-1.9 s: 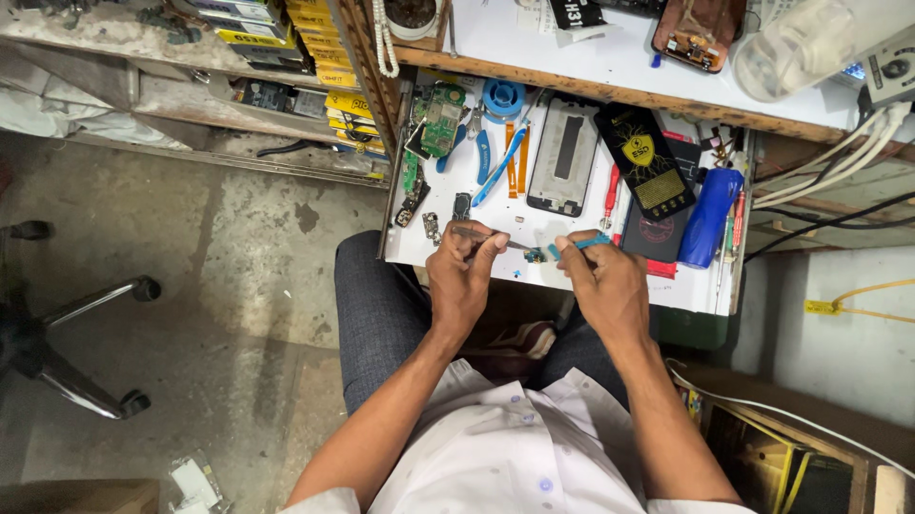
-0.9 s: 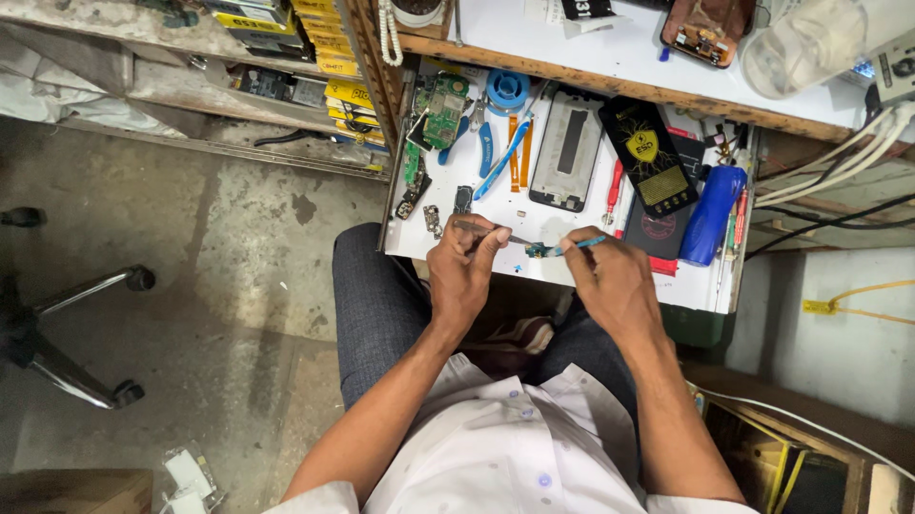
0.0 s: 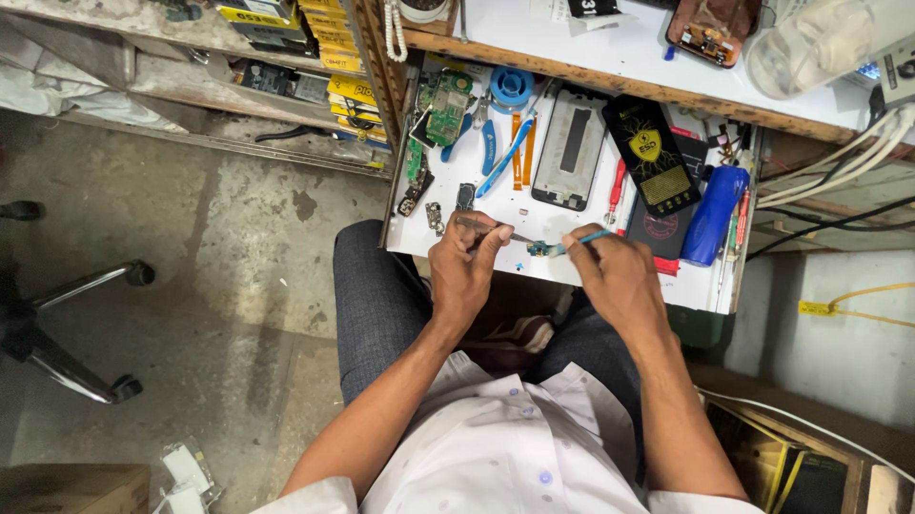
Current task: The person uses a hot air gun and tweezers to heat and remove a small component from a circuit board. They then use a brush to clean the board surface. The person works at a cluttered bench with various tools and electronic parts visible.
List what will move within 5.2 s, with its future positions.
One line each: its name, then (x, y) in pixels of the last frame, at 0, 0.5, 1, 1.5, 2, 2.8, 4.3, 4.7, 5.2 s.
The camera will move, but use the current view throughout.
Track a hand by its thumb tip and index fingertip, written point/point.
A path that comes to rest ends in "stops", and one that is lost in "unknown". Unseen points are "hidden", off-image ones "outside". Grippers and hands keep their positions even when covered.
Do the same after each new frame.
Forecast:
blue-handled brush: (585, 238) (590, 233) (576, 242) (587, 233) (593, 234) (585, 243) (580, 245) (583, 245) (575, 271)
right hand: (570, 240)/(574, 236) (577, 231)/(580, 235) (562, 247)/(566, 251) (572, 234)/(576, 234) (574, 233)/(569, 232) (569, 246)/(571, 245) (570, 251)/(567, 249) (573, 256)/(571, 253) (585, 281)/(568, 242)

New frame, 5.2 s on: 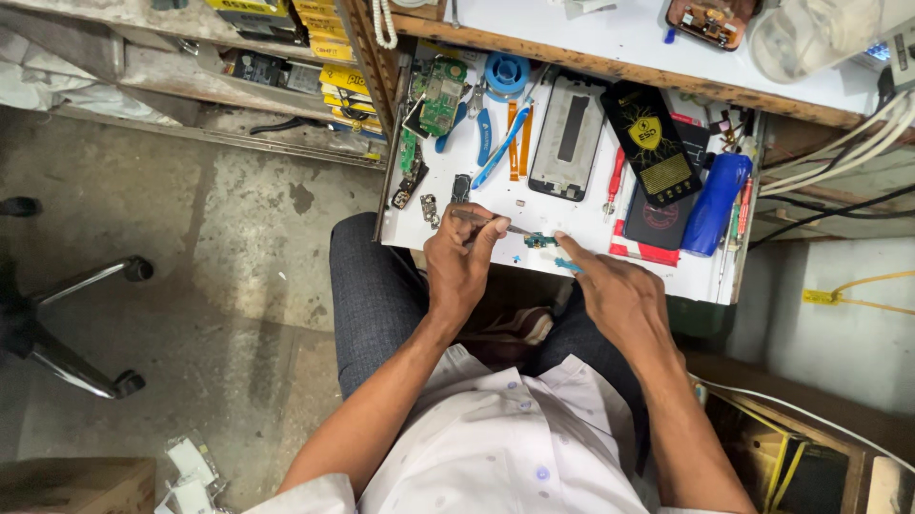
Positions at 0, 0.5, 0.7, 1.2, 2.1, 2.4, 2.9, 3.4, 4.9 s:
blue-handled brush: (572, 266) (563, 273) (568, 267) (609, 260) (591, 252) (593, 243) (582, 246) (593, 239) (672, 227)
right hand: (582, 276)/(564, 236) (577, 276)/(554, 242) (580, 269)/(561, 232) (589, 249)/(578, 242) (571, 245)/(563, 250) (575, 235)/(569, 237) (563, 242)/(561, 246) (577, 233)/(575, 238) (650, 216)/(631, 227)

